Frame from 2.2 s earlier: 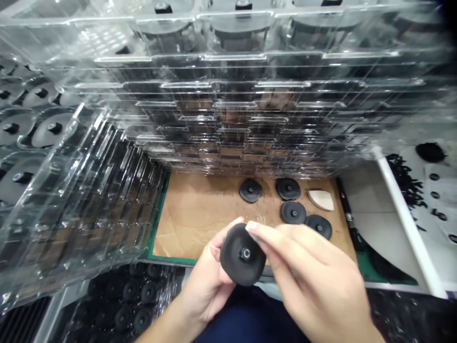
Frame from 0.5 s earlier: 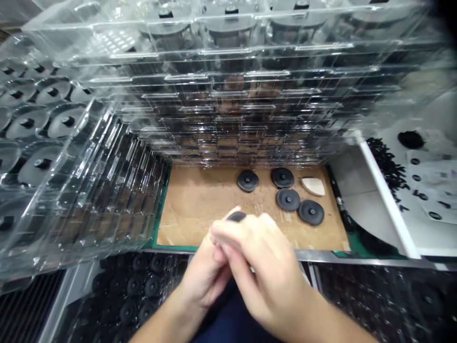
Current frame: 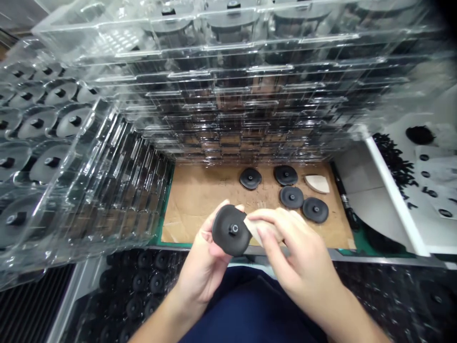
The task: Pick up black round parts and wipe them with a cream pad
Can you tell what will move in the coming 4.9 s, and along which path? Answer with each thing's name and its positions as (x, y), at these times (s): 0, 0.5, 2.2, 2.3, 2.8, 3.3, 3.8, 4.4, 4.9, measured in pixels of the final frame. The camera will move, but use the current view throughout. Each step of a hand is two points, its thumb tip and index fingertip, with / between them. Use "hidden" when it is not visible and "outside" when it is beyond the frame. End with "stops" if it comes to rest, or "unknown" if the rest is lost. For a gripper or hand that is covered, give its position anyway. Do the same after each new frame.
black round part with metal center stud: (232, 230) (222, 220) (250, 259) (249, 257) (242, 248) (235, 240) (231, 224) (232, 234) (224, 218)
cream wedge-shaped pad: (260, 230) (247, 237) (277, 230) (231, 281) (232, 236) (232, 212) (262, 217) (239, 258) (261, 229)
left hand: (230, 245)/(227, 206) (213, 223)/(218, 200) (235, 266)/(254, 227) unknown
right hand: (255, 250)/(239, 243) (251, 228)/(246, 227) (283, 244)/(264, 232) (275, 289)/(235, 283) (248, 249)/(224, 256) (248, 215)/(228, 220) (259, 218)/(252, 207) (248, 257)/(229, 252) (263, 226)/(255, 221)

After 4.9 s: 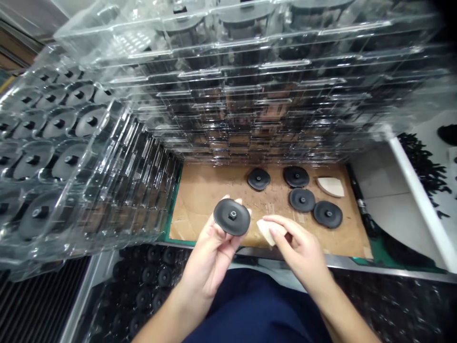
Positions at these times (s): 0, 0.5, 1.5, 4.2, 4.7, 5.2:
black round part with metal center stud: (232, 217) (239, 232) (240, 227) hidden hidden (220, 241)
cream wedge-shaped pad: (269, 231) (248, 263) (289, 234) hidden hidden (274, 253)
left hand: (224, 220)/(227, 197) (248, 232)/(245, 208) (230, 239)/(238, 206) unknown
right hand: (272, 227)/(264, 221) (245, 251)/(226, 248) (283, 236)/(274, 220) unknown

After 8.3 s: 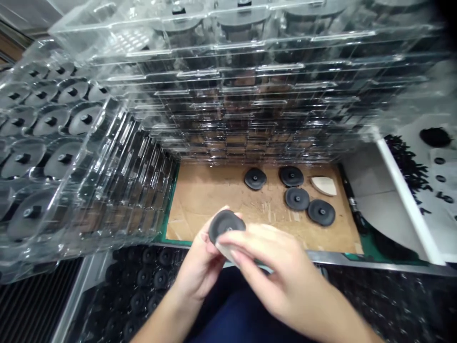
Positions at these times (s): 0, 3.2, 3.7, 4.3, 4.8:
black round part with metal center stud: hidden outside hidden (270, 263) (194, 219)
cream wedge-shaped pad: (228, 252) (231, 216) (231, 216) (231, 216) (226, 230)
right hand: (238, 247)/(221, 243) outside unknown

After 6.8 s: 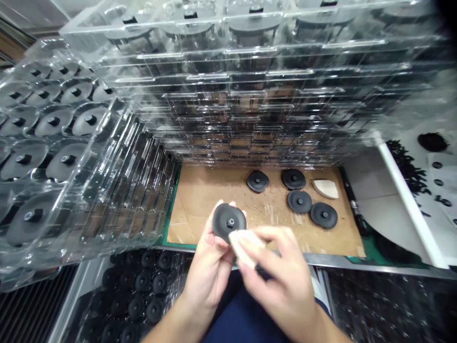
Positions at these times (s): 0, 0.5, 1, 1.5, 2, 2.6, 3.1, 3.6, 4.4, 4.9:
black round part with metal center stud: (229, 223) (228, 229) (236, 243) (238, 245) (236, 232) (244, 249) (249, 278) (247, 264) (245, 247) (233, 222)
cream wedge-shaped pad: (245, 246) (243, 266) (256, 219) (270, 244) (269, 223) (254, 218) (266, 245) (238, 253) (271, 225) (279, 249)
left hand: (229, 228)/(222, 203) (228, 236)/(220, 208) (221, 242)/(237, 217) (236, 245)/(246, 215) (236, 248)/(228, 206) (242, 254)/(247, 217) (258, 264)/(279, 264) unknown
right hand: (253, 245)/(242, 230) (248, 260)/(233, 247) (263, 243)/(244, 237) (272, 246)/(252, 239) (267, 256)/(252, 243) (264, 248)/(246, 236) (271, 254)/(241, 265) (266, 268)/(237, 274) (281, 231)/(249, 224) (283, 231)/(268, 235)

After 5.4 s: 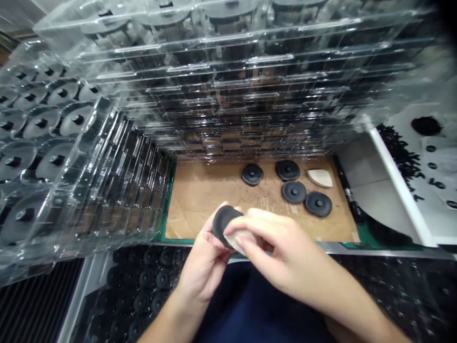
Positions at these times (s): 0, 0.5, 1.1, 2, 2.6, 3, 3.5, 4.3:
black round part with metal center stud: (228, 225) (235, 210) (250, 265) (242, 217) (244, 236) (235, 231) (242, 226) (235, 216)
cream wedge-shaped pad: (239, 240) (214, 223) (223, 229) (236, 237) (261, 226) (270, 221) (232, 228) (270, 206)
left hand: (236, 224)/(233, 206) (244, 237)/(244, 213) (257, 245)/(266, 257) (241, 233)/(242, 205) (245, 246)/(248, 206) (224, 242)/(239, 206) (242, 236)/(245, 205) (233, 221)/(236, 198)
right hand: (230, 229)/(214, 231) (238, 239)/(218, 229) (237, 252)/(219, 258) (252, 237)/(234, 226) (266, 227)/(245, 224) (270, 216)/(263, 209) (275, 229)/(252, 224) (266, 209)/(256, 200)

